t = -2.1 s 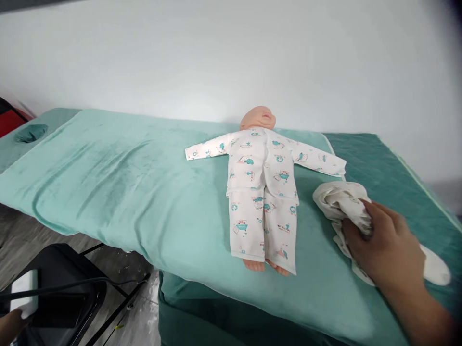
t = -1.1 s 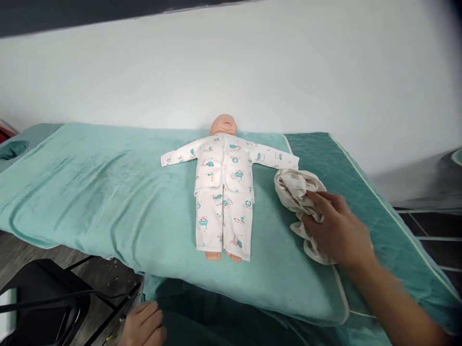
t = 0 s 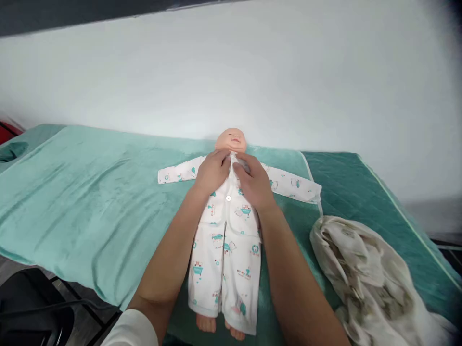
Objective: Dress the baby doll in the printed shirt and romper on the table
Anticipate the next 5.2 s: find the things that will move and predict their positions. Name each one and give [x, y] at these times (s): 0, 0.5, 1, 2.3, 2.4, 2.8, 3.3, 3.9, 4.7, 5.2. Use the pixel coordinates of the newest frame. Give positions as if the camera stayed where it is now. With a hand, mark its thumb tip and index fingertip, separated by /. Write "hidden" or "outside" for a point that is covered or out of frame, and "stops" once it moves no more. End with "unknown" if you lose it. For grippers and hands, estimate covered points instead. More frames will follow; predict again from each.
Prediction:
left hand: [227, 159]/[235, 156] [226, 160]/[232, 158] [226, 160]/[233, 158] [223, 165]/[235, 161] [224, 165]/[234, 163] [227, 180]/[232, 178] [227, 178]/[232, 176] [228, 180]/[233, 178] [227, 181]/[229, 179] [229, 178]/[235, 177]
right hand: [235, 164]/[233, 155] [236, 167]/[234, 159] [236, 166]/[231, 161] [243, 166]/[237, 158] [244, 166]/[238, 159] [238, 183]/[231, 175] [241, 187]/[232, 182] stops

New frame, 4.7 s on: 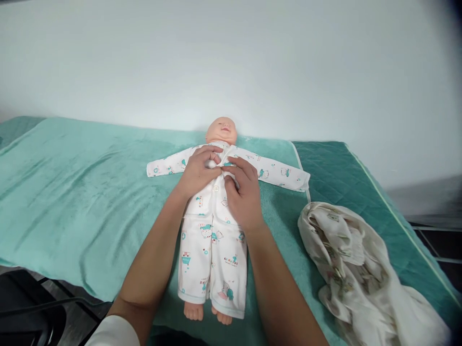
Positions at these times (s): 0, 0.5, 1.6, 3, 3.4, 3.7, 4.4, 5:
white printed baby shirt: [217, 181] [218, 180] [218, 182] [219, 182] [218, 181] [262, 178] [256, 202] [257, 199]
left hand: [216, 170]/[219, 168] [218, 166]/[225, 166] [217, 188]/[215, 190] [220, 192]/[218, 188] [221, 191]/[215, 189] [154, 149]/[154, 157] [188, 157]/[191, 150] [184, 161]/[194, 151]
right hand: [231, 178]/[220, 171] [230, 176]/[220, 170] [226, 182]/[225, 183] [214, 191]/[221, 192] [220, 185]/[224, 190] [304, 168]/[302, 171] [249, 158]/[242, 151] [247, 163]/[231, 150]

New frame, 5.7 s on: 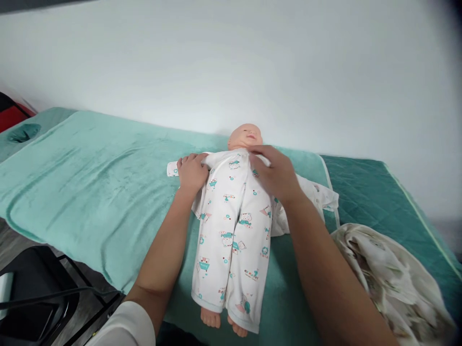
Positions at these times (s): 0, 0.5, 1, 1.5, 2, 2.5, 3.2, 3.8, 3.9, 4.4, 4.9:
baby doll: [239, 202] [238, 201] [248, 206] [251, 208] [241, 206] [241, 202] [235, 210] [232, 210] [230, 211] [219, 202] [223, 206]
white printed baby shirt: [280, 213] [286, 182] [204, 194] [206, 196] [204, 195] [290, 201] [286, 214] [285, 209] [285, 207] [275, 200] [287, 206]
left hand: [201, 166]/[208, 156] [200, 164]/[206, 156] [187, 167]/[193, 160] [191, 168]/[197, 158] [194, 168]/[196, 161] [199, 171]/[203, 155] [282, 178]/[281, 177] [274, 179]/[276, 178] [271, 176]/[276, 174] [249, 160]/[256, 156] [266, 172]/[271, 164]
right hand: [253, 157]/[246, 150] [211, 167]/[209, 166] [225, 165]/[222, 162] [223, 164]/[222, 159] [246, 157]/[238, 154] [293, 177]/[288, 167] [290, 174]/[283, 174] [295, 174]/[287, 173] [298, 173]/[289, 173] [307, 174]/[300, 173] [332, 176]/[335, 164]

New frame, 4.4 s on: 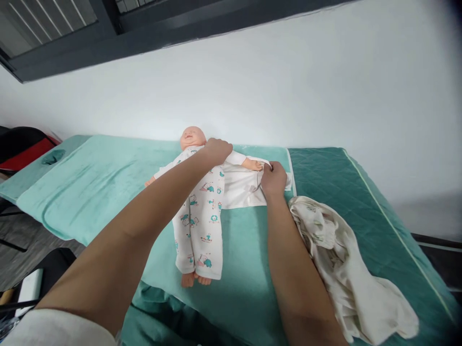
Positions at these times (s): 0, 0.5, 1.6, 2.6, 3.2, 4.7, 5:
left hand: [217, 159]/[225, 155] [233, 166]/[238, 160] [204, 170]/[199, 169] [192, 179]/[189, 183] [190, 184]/[187, 183] [187, 184]/[184, 182] [189, 180]/[187, 172]
right hand: [267, 165]/[264, 165] [281, 164]/[283, 154] [213, 176]/[220, 165] [213, 193]/[228, 194] [216, 183]/[225, 190] [215, 207]/[227, 196] [214, 195]/[224, 188]

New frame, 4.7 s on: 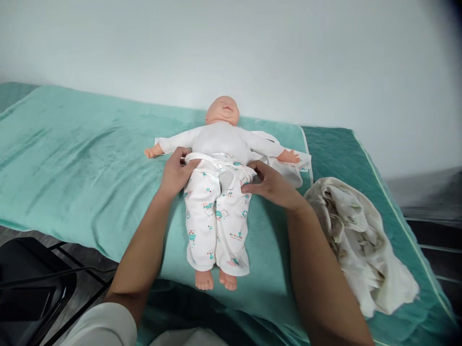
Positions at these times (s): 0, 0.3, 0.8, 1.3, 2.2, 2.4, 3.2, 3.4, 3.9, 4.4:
baby doll: [220, 173] [221, 162] [221, 157] stops
white printed baby pants: [218, 210] [218, 199] [217, 192] [217, 196] [213, 207] [214, 206] [215, 199] [216, 204] [212, 210] [209, 225]
left hand: [196, 161]/[191, 158] [200, 155]/[195, 144] [205, 150]/[198, 140] [204, 156]/[195, 156] [200, 168]/[192, 170] [200, 167]/[192, 168] [202, 170]/[195, 173] [201, 190]/[193, 189] [196, 193]/[193, 189] [202, 249]/[191, 225]
right hand: [238, 190]/[245, 176] [236, 175]/[242, 167] [236, 161]/[243, 164] [238, 159]/[246, 164] [227, 189]/[244, 198] [229, 185]/[240, 180] [232, 177]/[237, 174] [232, 180]/[239, 179] [221, 237]/[230, 207] [213, 248]/[231, 222]

